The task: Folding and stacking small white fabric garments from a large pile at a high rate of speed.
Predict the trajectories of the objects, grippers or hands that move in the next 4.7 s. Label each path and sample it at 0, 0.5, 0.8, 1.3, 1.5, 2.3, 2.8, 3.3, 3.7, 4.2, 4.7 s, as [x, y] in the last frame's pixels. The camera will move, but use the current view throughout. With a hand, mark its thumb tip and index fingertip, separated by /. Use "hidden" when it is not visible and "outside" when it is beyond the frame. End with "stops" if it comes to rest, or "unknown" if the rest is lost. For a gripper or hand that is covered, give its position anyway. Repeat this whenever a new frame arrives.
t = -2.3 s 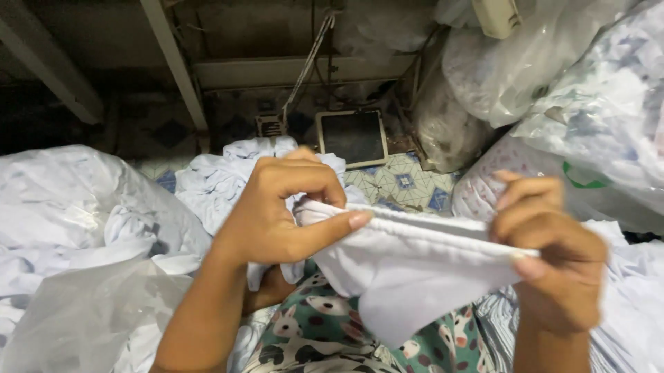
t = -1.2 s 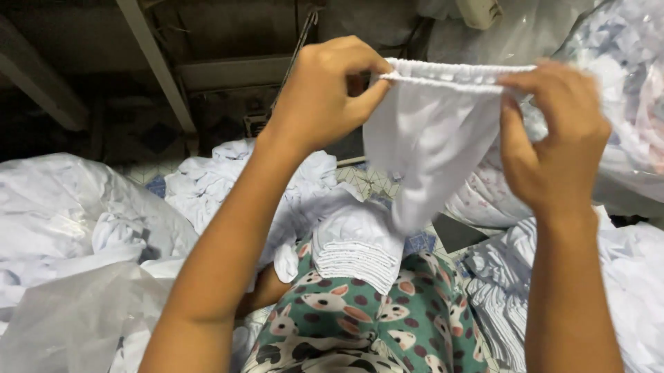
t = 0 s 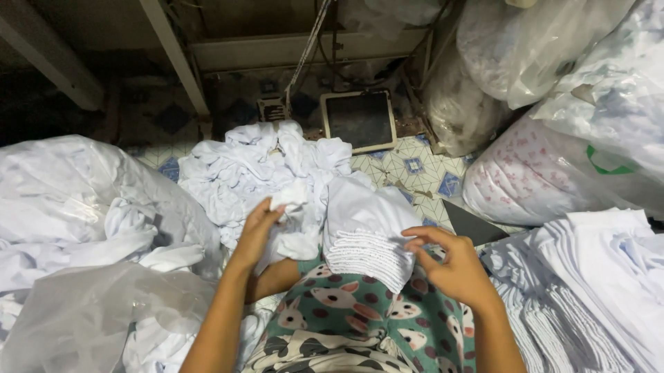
small white pants: [294, 220] [234, 308] [383, 298] [371, 296] [390, 303] [440, 224] [395, 159] [372, 210] [372, 210] hidden hidden
small white pants: hidden hidden hidden hidden hidden hidden hidden hidden [298, 212] [377, 259] [457, 273]
left hand: [280, 214]/[277, 203] [108, 305]/[186, 315] [345, 324]/[371, 225] [374, 294]/[365, 274] [382, 273]/[388, 240] [395, 136]/[391, 122] [355, 180]/[350, 178] [306, 225]/[294, 214] [288, 210]/[281, 207] [374, 255]/[365, 192] [350, 236]/[325, 219]
right hand: [416, 255]/[404, 234] [372, 267]/[361, 233] [415, 297]/[393, 249] [438, 272]/[432, 261] [471, 297]/[475, 280] [563, 213]/[569, 184] [459, 197]/[455, 184] [420, 256]/[413, 233] [418, 232]/[417, 225] [409, 254]/[403, 223] [584, 311]/[604, 291]

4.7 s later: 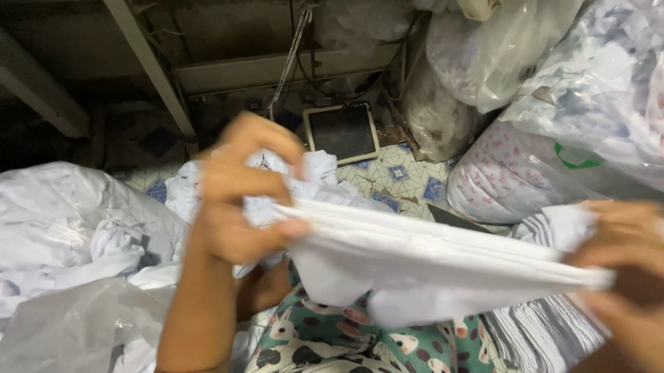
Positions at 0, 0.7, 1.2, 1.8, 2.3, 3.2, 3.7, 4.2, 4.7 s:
small white pants: [425, 264] [371, 160] [355, 213] [355, 213] [355, 213] hidden hidden hidden hidden
small white pants: hidden hidden hidden [254, 205] [370, 332] [444, 294] [438, 270] [370, 144] [354, 216]
left hand: [320, 234]/[298, 221] [335, 176]/[335, 165] [287, 229]/[267, 212] [231, 203]/[243, 191] [286, 363]/[328, 299] [420, 271]/[412, 254] [334, 171]/[319, 169] [332, 159]/[332, 151] [317, 240]/[325, 230]
right hand: [545, 292]/[559, 271] [440, 194]/[434, 186] [409, 253]/[401, 232] [420, 246]/[404, 226] [434, 305]/[429, 271] [568, 324]/[533, 328] [585, 252]/[600, 238] [439, 177]/[438, 167] [401, 273]/[401, 261]

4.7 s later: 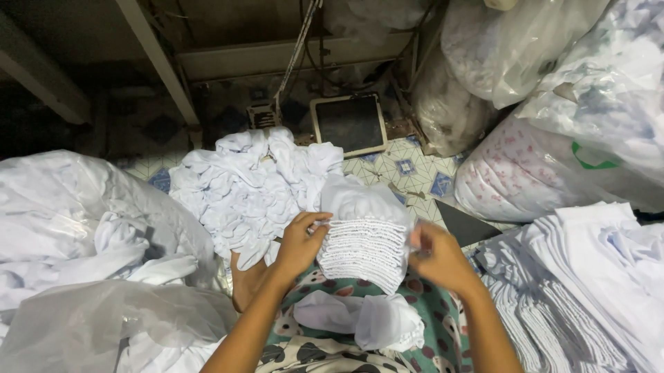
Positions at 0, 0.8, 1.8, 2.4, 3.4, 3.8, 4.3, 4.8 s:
small white pants: [365, 318] [414, 267] [380, 278] [457, 301] [368, 197] hidden hidden hidden
left hand: [325, 229]/[332, 219] [399, 224]/[402, 214] [396, 281]/[395, 230] [344, 261]/[336, 260] [336, 221]/[340, 216] [377, 224]/[373, 224] [382, 227]/[382, 223] [380, 238]/[381, 231]
right hand: [409, 265]/[409, 253] [473, 272]/[486, 237] [430, 279]/[428, 276] [613, 327]/[583, 333] [410, 230]/[402, 222] [375, 223]/[378, 226] [392, 300]/[408, 282] [396, 300]/[405, 287]

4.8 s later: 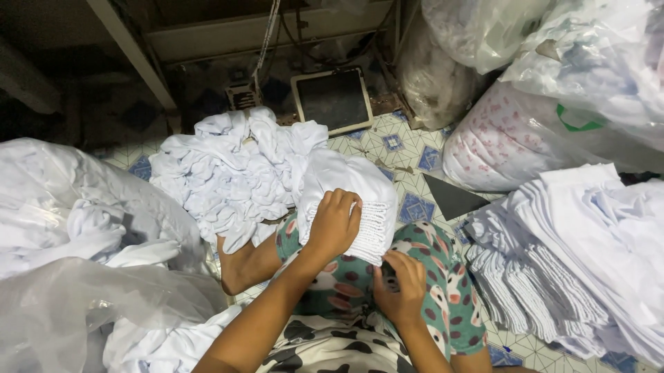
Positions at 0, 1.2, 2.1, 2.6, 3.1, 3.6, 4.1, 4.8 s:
small white pants: hidden hidden hidden [281, 159] [322, 161] [369, 158] [372, 71] [341, 169]
left hand: [358, 208]/[359, 202] [355, 210]/[358, 203] [266, 183]/[260, 171] [273, 160]/[268, 163] [265, 83]/[267, 97] [221, 100]/[213, 97] [305, 47]/[306, 24] [318, 214]/[317, 195]
right hand: [377, 270]/[384, 256] [381, 250]/[381, 244] [397, 220]/[399, 208] [408, 200]/[410, 187] [414, 166]/[414, 157] [515, 113]/[521, 99] [430, 68]/[428, 66] [365, 215]/[364, 185]

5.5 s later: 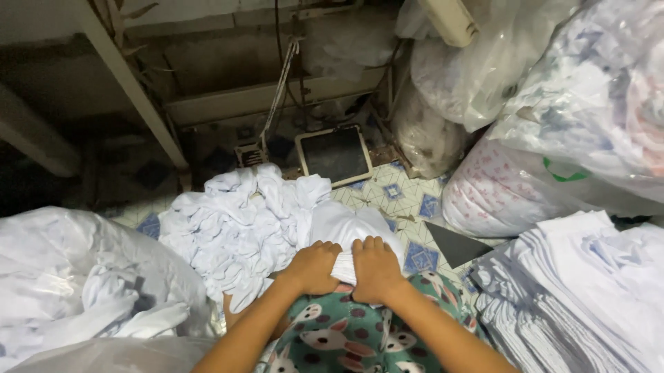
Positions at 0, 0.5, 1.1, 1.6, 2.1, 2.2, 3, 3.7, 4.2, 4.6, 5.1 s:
stack of small white pants: [351, 243] [362, 259] [384, 289] [507, 353] outside outside [615, 286] stops
small white pants: hidden hidden hidden hidden hidden hidden [314, 227] [320, 221] [352, 218] [371, 247] [392, 264]
left hand: [335, 280]/[335, 258] [532, 176]/[545, 157] [341, 368]/[344, 351] [437, 320]/[466, 231] [281, 281]/[267, 252] [263, 276]/[246, 246] [304, 231]/[266, 222] [302, 231]/[304, 229] [347, 205]/[348, 210] [323, 228]/[352, 208] [331, 269]/[322, 262]
right hand: [363, 284]/[361, 251] [430, 160]/[433, 151] outside/[379, 361] [524, 339]/[491, 279] outside outside [471, 334]/[473, 317] [447, 317]/[447, 321] [411, 269]/[418, 258] [425, 250]/[417, 242] [460, 281]/[476, 259]

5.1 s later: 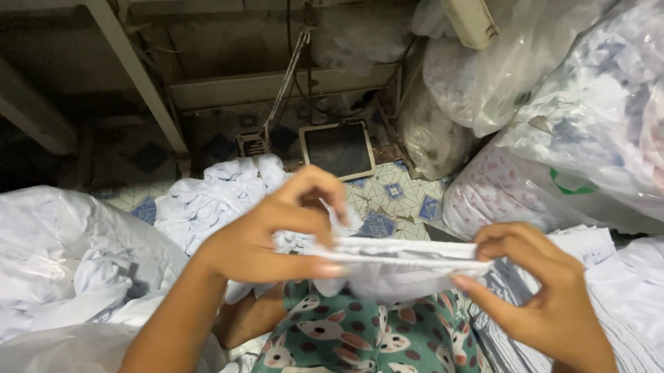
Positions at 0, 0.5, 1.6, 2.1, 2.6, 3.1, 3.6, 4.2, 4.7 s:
small white pants: [394, 269] [395, 254] [352, 268] stops
small white pants: hidden hidden [277, 223] [347, 200] [411, 285] [327, 268] [356, 278] [438, 330] [435, 188]
left hand: [331, 272]/[321, 264] [366, 190]/[365, 176] [292, 231]/[286, 236] [328, 186]/[337, 192] [393, 297]/[379, 290] [346, 221]/[331, 207] [360, 251]/[361, 228] [297, 297]/[291, 279] [379, 148]/[396, 127]
right hand: [461, 289]/[480, 268] [500, 231]/[505, 211] [412, 314]/[417, 313] [365, 235]/[397, 201] [461, 235]/[446, 233] [479, 311]/[477, 294] [436, 312]/[443, 308] [583, 343]/[598, 331] [511, 175]/[517, 167]

